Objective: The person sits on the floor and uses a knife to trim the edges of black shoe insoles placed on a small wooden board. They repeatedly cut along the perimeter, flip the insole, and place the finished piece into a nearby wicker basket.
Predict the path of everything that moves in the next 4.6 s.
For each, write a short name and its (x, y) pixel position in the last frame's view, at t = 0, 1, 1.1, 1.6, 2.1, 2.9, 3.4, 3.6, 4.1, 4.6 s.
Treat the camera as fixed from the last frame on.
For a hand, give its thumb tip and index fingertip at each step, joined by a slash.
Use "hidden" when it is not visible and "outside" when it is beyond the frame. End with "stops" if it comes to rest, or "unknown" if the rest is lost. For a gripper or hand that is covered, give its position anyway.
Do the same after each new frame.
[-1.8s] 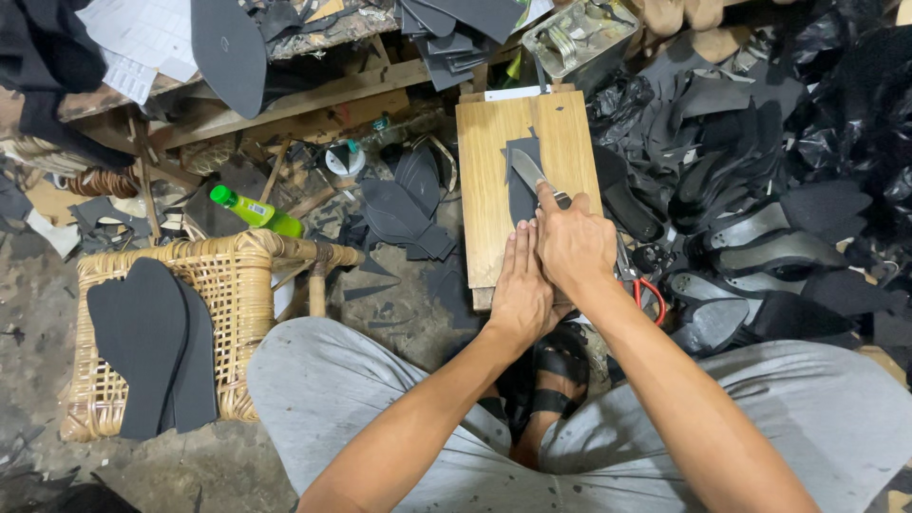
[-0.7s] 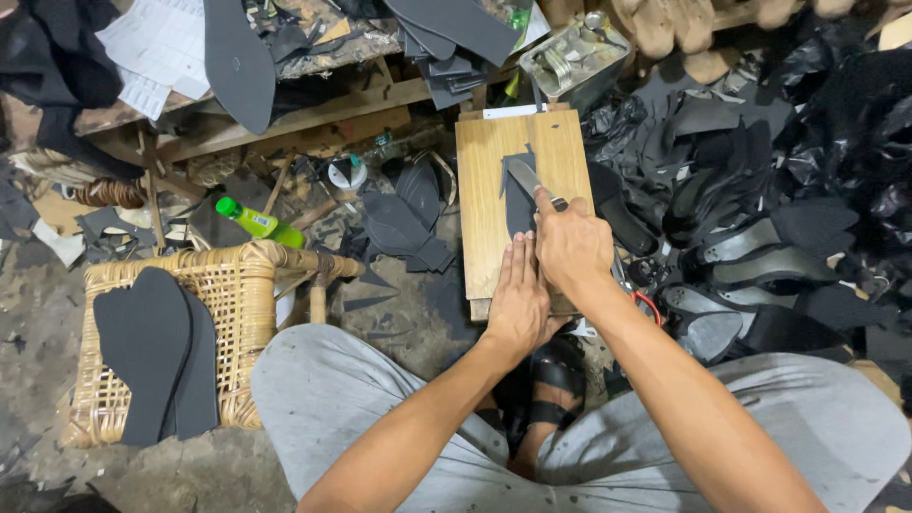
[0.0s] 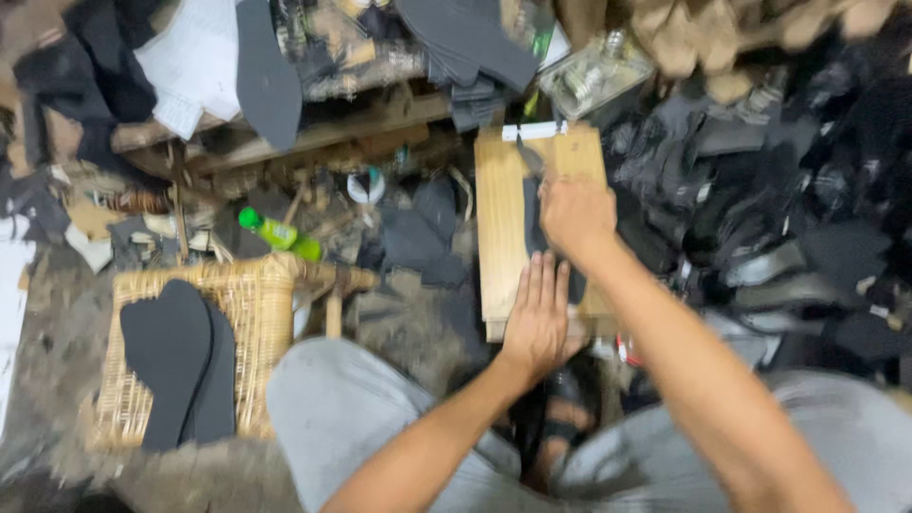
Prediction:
knife with steel blade and dark handle: (546, 178) (595, 172) (594, 172) (652, 183) (660, 197) (588, 211) (625, 209) (614, 236) (603, 232) (634, 240)
black shoe insole: (539, 239) (601, 217) (605, 219) (619, 224) (603, 266) (582, 318) (555, 256) (550, 244) (571, 227) (578, 251)
left hand: (578, 336)/(556, 259) (617, 279)/(601, 227) (627, 285)/(607, 230) (618, 284)/(603, 240) (582, 217)/(582, 201) (602, 258)/(607, 230) (550, 196)/(534, 173) (520, 227)/(500, 201) (563, 248)/(551, 219) (580, 306)/(575, 250)
right hand: (541, 187)/(551, 181) (609, 222)/(582, 187) (612, 224)/(583, 185) (622, 237)/(621, 208) (605, 264)/(635, 199) (603, 283)/(585, 266) (603, 253)/(604, 237) (600, 261)/(620, 234) (587, 268)/(612, 239) (611, 260)/(625, 246)

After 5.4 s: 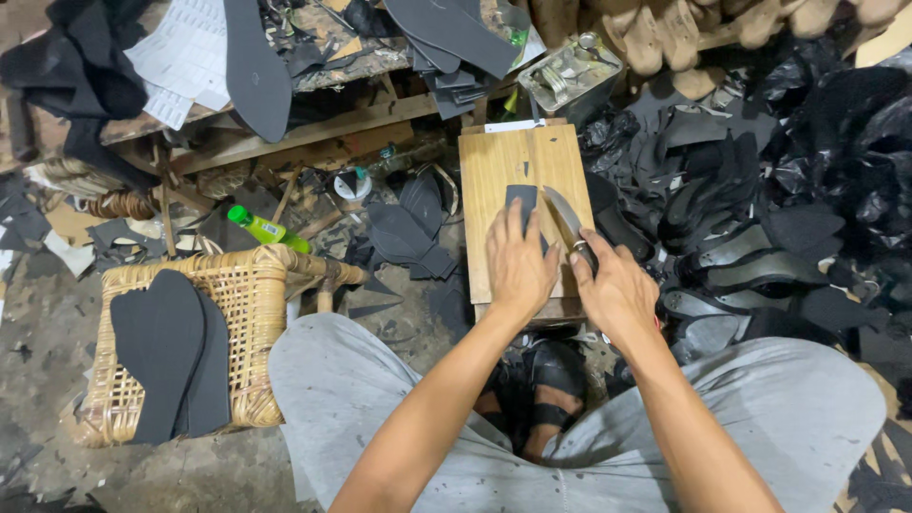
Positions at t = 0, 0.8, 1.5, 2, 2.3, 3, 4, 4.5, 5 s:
knife with steel blade and dark handle: (574, 235) (559, 227) (559, 192) (558, 211) (560, 221) (549, 182) (550, 216) (531, 170) (547, 214)
right hand: (576, 258)/(587, 232) (556, 250)/(563, 226) (551, 219)/(560, 198) (560, 238)/(562, 216) (562, 245)/(564, 223) (549, 201)/(554, 178) (550, 239)/(553, 215) (533, 182)/(535, 166) (555, 241)/(553, 219)

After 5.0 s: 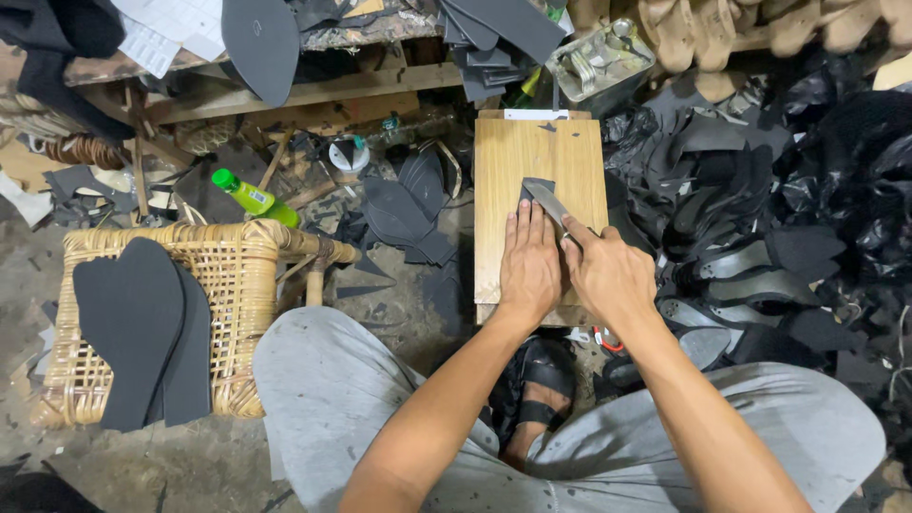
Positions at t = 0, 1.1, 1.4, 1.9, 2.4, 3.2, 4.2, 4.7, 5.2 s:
knife with steel blade and dark handle: (561, 215) (560, 208) (579, 177) (571, 216) (580, 213) (582, 219) (585, 199) (579, 213) (635, 186)
black shoe insole: (534, 235) (534, 233) (536, 233) (534, 235) (536, 236) (535, 238) (538, 239) (537, 237) (543, 259)
left hand: (560, 249)/(543, 214) (561, 247)/(549, 206) (563, 251)/(544, 204) (563, 246)/(544, 205) (564, 253)/(544, 208) (566, 252)/(546, 209) (565, 253)/(547, 209) (564, 253)/(547, 210) (542, 204)/(530, 192)
right hand: (567, 245)/(567, 220) (563, 229)/(566, 208) (581, 196)/(583, 176) (572, 242)/(575, 219) (582, 238)/(586, 214) (589, 244)/(591, 220) (581, 223)/(590, 201) (581, 241)/(584, 220) (606, 215)/(617, 191)

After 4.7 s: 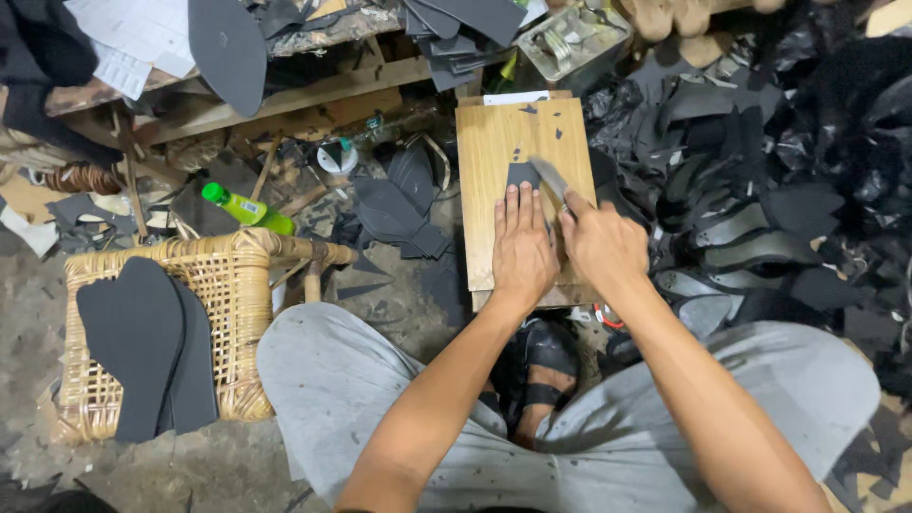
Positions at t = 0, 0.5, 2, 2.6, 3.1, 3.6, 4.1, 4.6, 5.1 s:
knife with steel blade and dark handle: (563, 192) (616, 160) (637, 171) (571, 232) (565, 212) (576, 229) (571, 222) stops
black shoe insole: (524, 221) (532, 242) (517, 257) (523, 257) (524, 255) (502, 244) stops
left hand: (552, 234)/(531, 193) (525, 187)/(513, 176) (526, 218)/(517, 178) (547, 233)/(531, 205) (542, 234)/(531, 204) (530, 239)/(531, 208) stops
right hand: (566, 220)/(569, 199) (589, 192)/(599, 166) (635, 202)/(635, 174) (578, 257)/(577, 232) (564, 239)/(569, 213) (587, 255)/(583, 231) (583, 247)/(580, 222) stops

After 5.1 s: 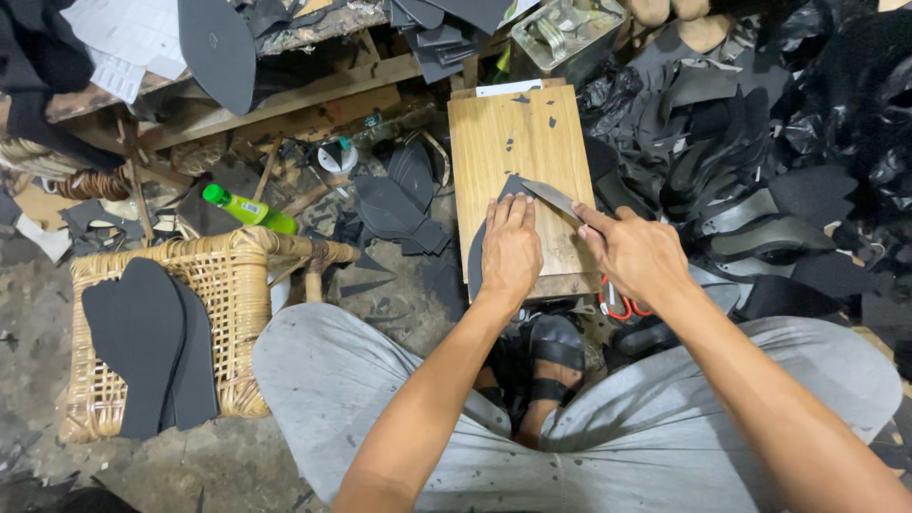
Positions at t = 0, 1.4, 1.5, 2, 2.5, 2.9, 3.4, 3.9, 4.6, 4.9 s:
knife with steel blade and dark handle: (570, 208) (559, 205) (556, 203) (551, 202) (541, 200) (537, 171) (553, 208) (551, 191) (667, 137) (702, 148)
black shoe insole: (497, 235) (498, 236) (498, 236) (495, 232) (495, 228) (496, 228) (497, 229) (501, 230) (562, 207) (581, 211)
left hand: (531, 232)/(527, 199) (529, 232)/(525, 198) (528, 231)/(526, 197) (529, 229)/(525, 198) (541, 219)/(526, 195) (529, 210)/(526, 182) (533, 222)/(522, 189) (539, 223)/(524, 194) (559, 199)/(557, 187) (572, 214)/(583, 203)
right hand: (583, 232)/(578, 206) (569, 228)/(565, 202) (569, 227)/(562, 200) (556, 227)/(555, 202) (543, 222)/(548, 201) (536, 185)/(540, 172) (555, 231)/(557, 208) (548, 215)/(557, 191) (601, 199)/(644, 119) (603, 221)/(662, 115)

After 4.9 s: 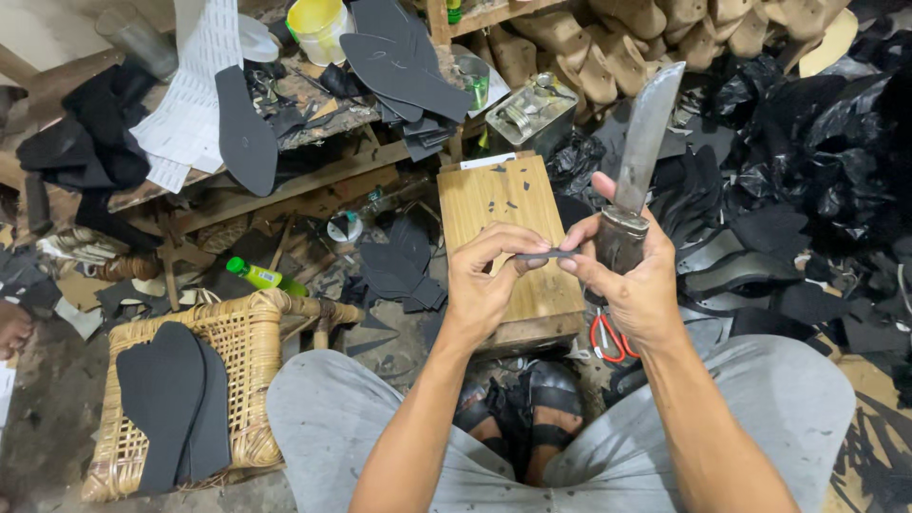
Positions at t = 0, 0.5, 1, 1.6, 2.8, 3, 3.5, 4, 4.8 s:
knife with steel blade and dark handle: (630, 200) (627, 198) (532, 247) (513, 247) (539, 236) (549, 255) (535, 251) (532, 249) (527, 246)
black shoe insole: (543, 256) (532, 254) (493, 275) (494, 284) (489, 276) (481, 283) stops
left hand: (537, 260)/(543, 250) (529, 257)/(534, 244) (512, 269)/(505, 254) (512, 269)/(500, 250) (512, 274)/(502, 246) (508, 279)/(500, 247) (514, 282)/(503, 249) stops
right hand: (561, 263)/(596, 177) (567, 255)/(599, 183) (541, 277)/(543, 247) (520, 266)/(520, 250) (547, 249)/(546, 231) (559, 276)/(558, 258) (550, 268)/(545, 248) (541, 268)/(539, 247) (539, 265)/(536, 246)

